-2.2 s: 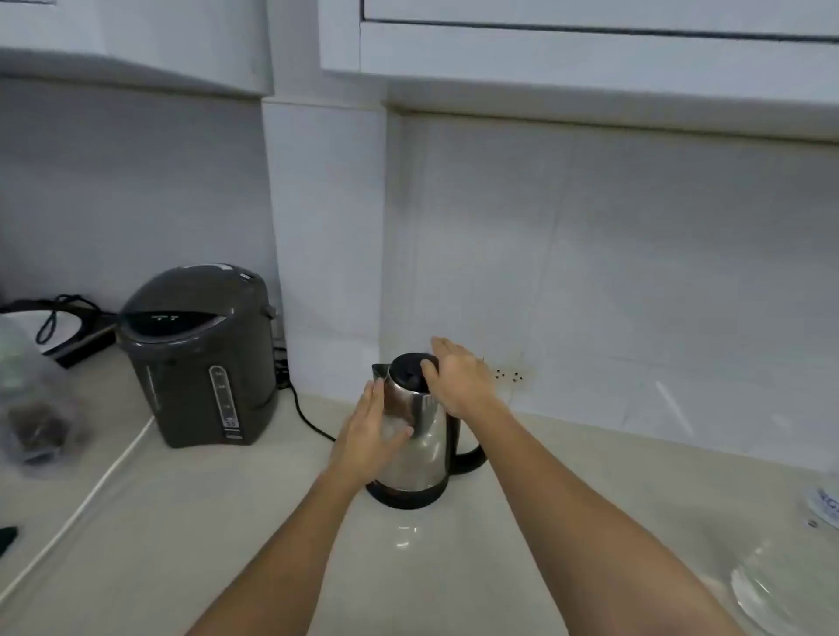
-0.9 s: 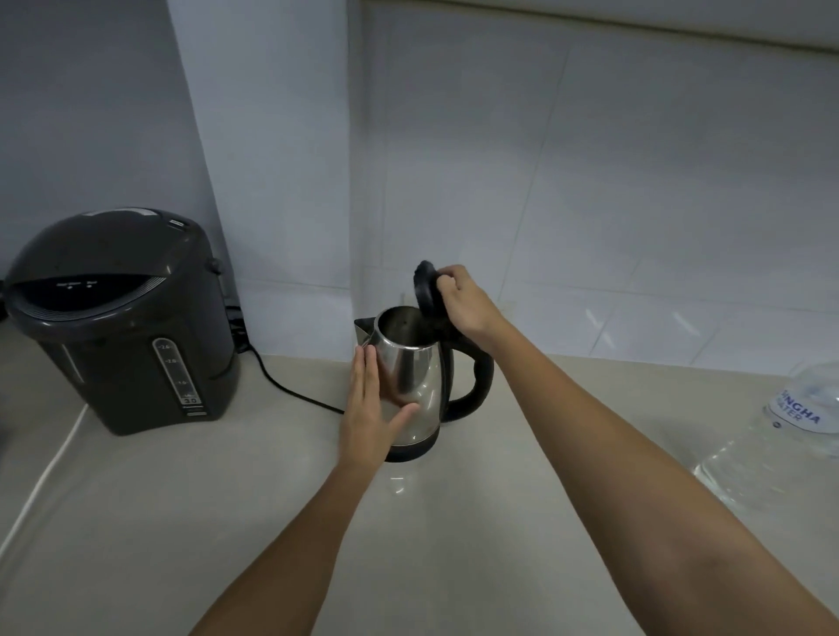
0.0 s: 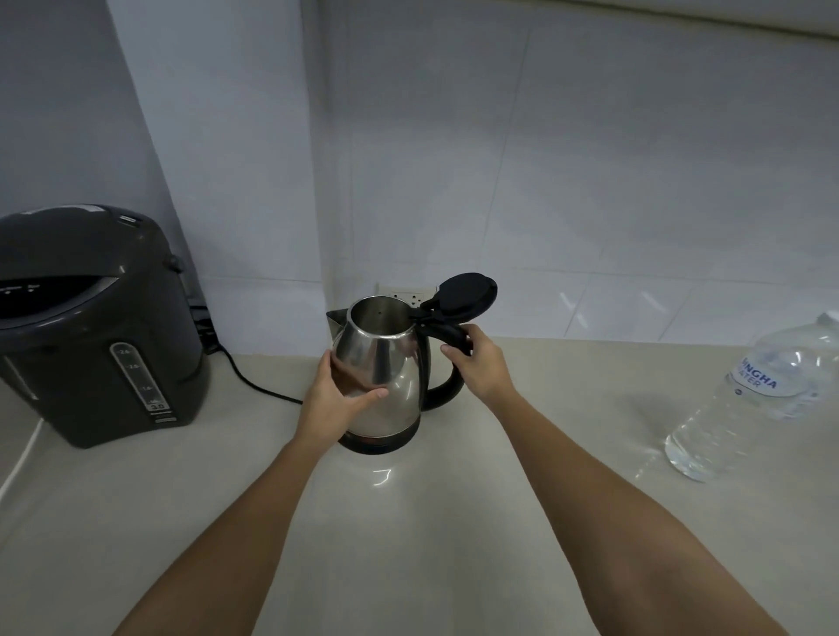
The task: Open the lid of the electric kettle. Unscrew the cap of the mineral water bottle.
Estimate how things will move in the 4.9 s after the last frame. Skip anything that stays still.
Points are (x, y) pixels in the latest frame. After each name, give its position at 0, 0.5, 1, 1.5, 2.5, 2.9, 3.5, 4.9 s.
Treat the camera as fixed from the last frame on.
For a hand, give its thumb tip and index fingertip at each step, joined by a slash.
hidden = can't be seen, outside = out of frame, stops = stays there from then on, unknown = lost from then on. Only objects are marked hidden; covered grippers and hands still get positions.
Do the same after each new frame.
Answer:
stainless steel electric kettle with black lid and handle: (383, 372) (444, 334) (554, 385) (569, 411) (560, 410) stops
clear plastic water bottle: (747, 403) (747, 403) (747, 403) (747, 403) (747, 403) (747, 403) (742, 396) (524, 490)
small white bottle cap: (831, 320) (831, 320) (831, 320) (831, 320) (831, 320) (831, 320) (807, 317) (595, 401)
left hand: (388, 391)/(339, 346) (455, 353)/(406, 309) (572, 407)/(524, 369) (587, 438)/(544, 399) (624, 446)/(600, 424) (749, 455)/(725, 424) (805, 428)/(728, 379) (589, 535)/(506, 451)
right hand: (443, 347)/(451, 334) (515, 309)/(519, 299) (630, 359)/(630, 347) (643, 391)/(642, 378) (792, 379)/(764, 385) outside (823, 325)/(813, 311) (562, 410)/(587, 398)

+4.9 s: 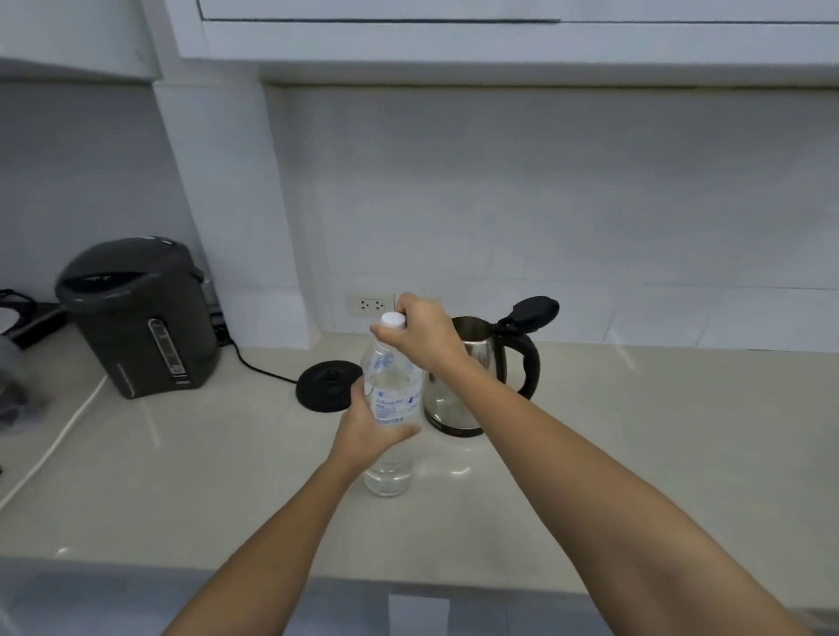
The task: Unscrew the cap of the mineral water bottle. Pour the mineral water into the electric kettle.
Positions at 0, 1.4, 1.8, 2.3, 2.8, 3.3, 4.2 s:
clear plastic water bottle: (392, 408) (386, 406) (381, 404) (393, 382) (371, 320) (363, 322) (361, 317)
small white bottle cap: (393, 320) (488, 428) (507, 478) stops
left hand: (421, 429)/(377, 378) (411, 429)/(370, 399) (414, 425)/(368, 395) (415, 397)/(382, 367) (378, 344)/(365, 303) (363, 341)/(361, 302) (357, 334)/(364, 291)
right hand: (373, 326)/(398, 323) (484, 434)/(490, 424) (499, 489)/(508, 477) (485, 358)/(483, 362) (505, 333)/(517, 306) (506, 340)/(517, 306) (505, 346)/(516, 306)

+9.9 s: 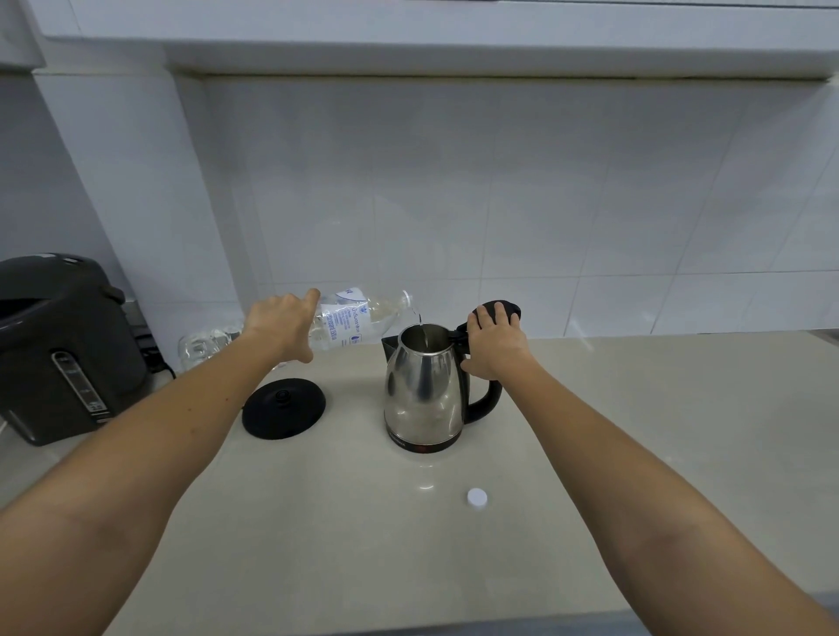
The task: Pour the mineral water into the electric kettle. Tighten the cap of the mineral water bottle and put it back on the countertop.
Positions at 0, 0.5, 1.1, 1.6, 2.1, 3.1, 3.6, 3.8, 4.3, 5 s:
clear plastic water bottle: (303, 327) (301, 328) (305, 328) (340, 358) (354, 408) (355, 407) (356, 408) (357, 408) (359, 408) (353, 412)
small white bottle cap: (477, 498) (477, 498) (477, 498) (477, 498) (477, 498) (335, 320) (330, 320) (332, 321) (331, 323) (349, 323)
left hand: (304, 350)/(308, 296) (302, 348)/(307, 294) (306, 351)/(309, 298) (365, 377)/(330, 342) (381, 434)/(343, 392) (376, 445)/(350, 400) (375, 442)/(346, 398) (375, 442)/(347, 399) (376, 444)/(346, 404) (363, 473)/(350, 415)
right hand: (462, 357)/(474, 310) (462, 357)/(474, 310) (462, 356)/(474, 310) (462, 358)/(474, 310) (457, 460)/(461, 450) (350, 333)/(323, 322) (326, 333)/(344, 320) (319, 323)/(350, 315) (328, 330)/(344, 317) (324, 330)/(352, 329)

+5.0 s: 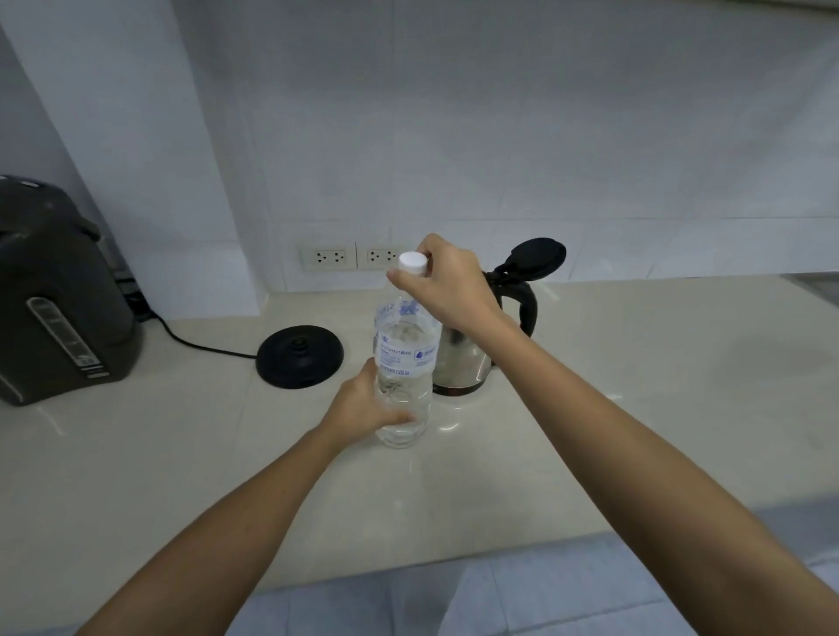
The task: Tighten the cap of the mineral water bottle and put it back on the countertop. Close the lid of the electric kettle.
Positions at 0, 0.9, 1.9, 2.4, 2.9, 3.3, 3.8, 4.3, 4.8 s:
stainless steel electric kettle with black lid and handle: (464, 345) (464, 345) (464, 345) (467, 329) (457, 333) (456, 333) (455, 334) (457, 332) (451, 329)
clear plastic water bottle: (406, 357) (595, 316) (621, 295) stops
small white bottle cap: (413, 261) (634, 223) (659, 222) stops
left hand: (418, 417)/(392, 361) (598, 361)/(574, 334) (541, 314)/(543, 308) (477, 326)/(404, 300) (473, 333)/(423, 316) (474, 336)/(423, 316) (472, 336)/(421, 318) (471, 338)/(422, 318) (460, 329)/(426, 313)
right hand: (389, 269)/(417, 268) (617, 230)/(636, 234) (585, 248)/(584, 249) (484, 237)/(491, 213) (439, 274)/(448, 258) (460, 258)/(464, 267) (463, 254)/(457, 258) (506, 272)/(510, 280) (506, 294)/(511, 295)

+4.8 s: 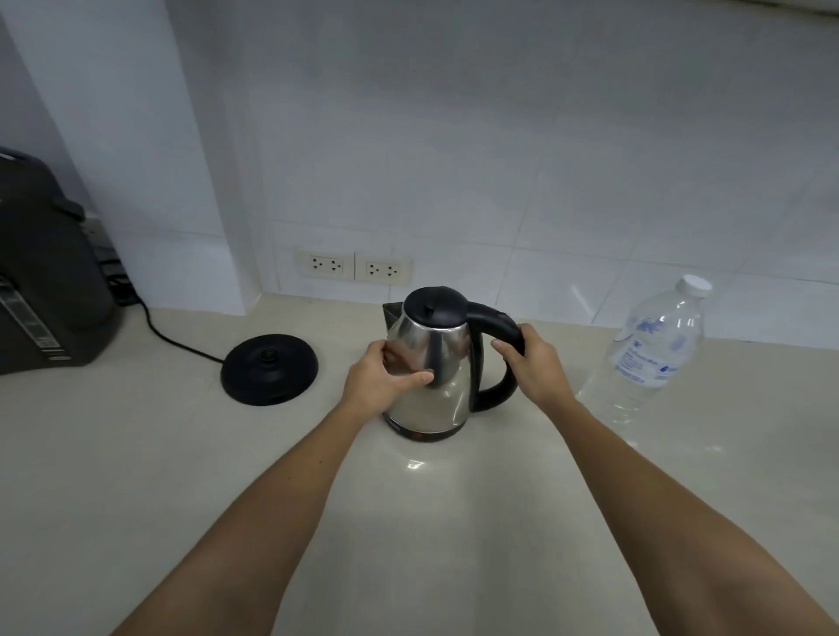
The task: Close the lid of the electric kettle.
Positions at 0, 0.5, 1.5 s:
stainless steel electric kettle with black lid and handle: (431, 367) (324, 311) (262, 326)
left hand: (433, 374)/(401, 348) (314, 319)/(288, 296) (245, 330)/(223, 305)
right hand: (496, 341)/(504, 342) (384, 281)/(394, 281) (315, 297)/(331, 271)

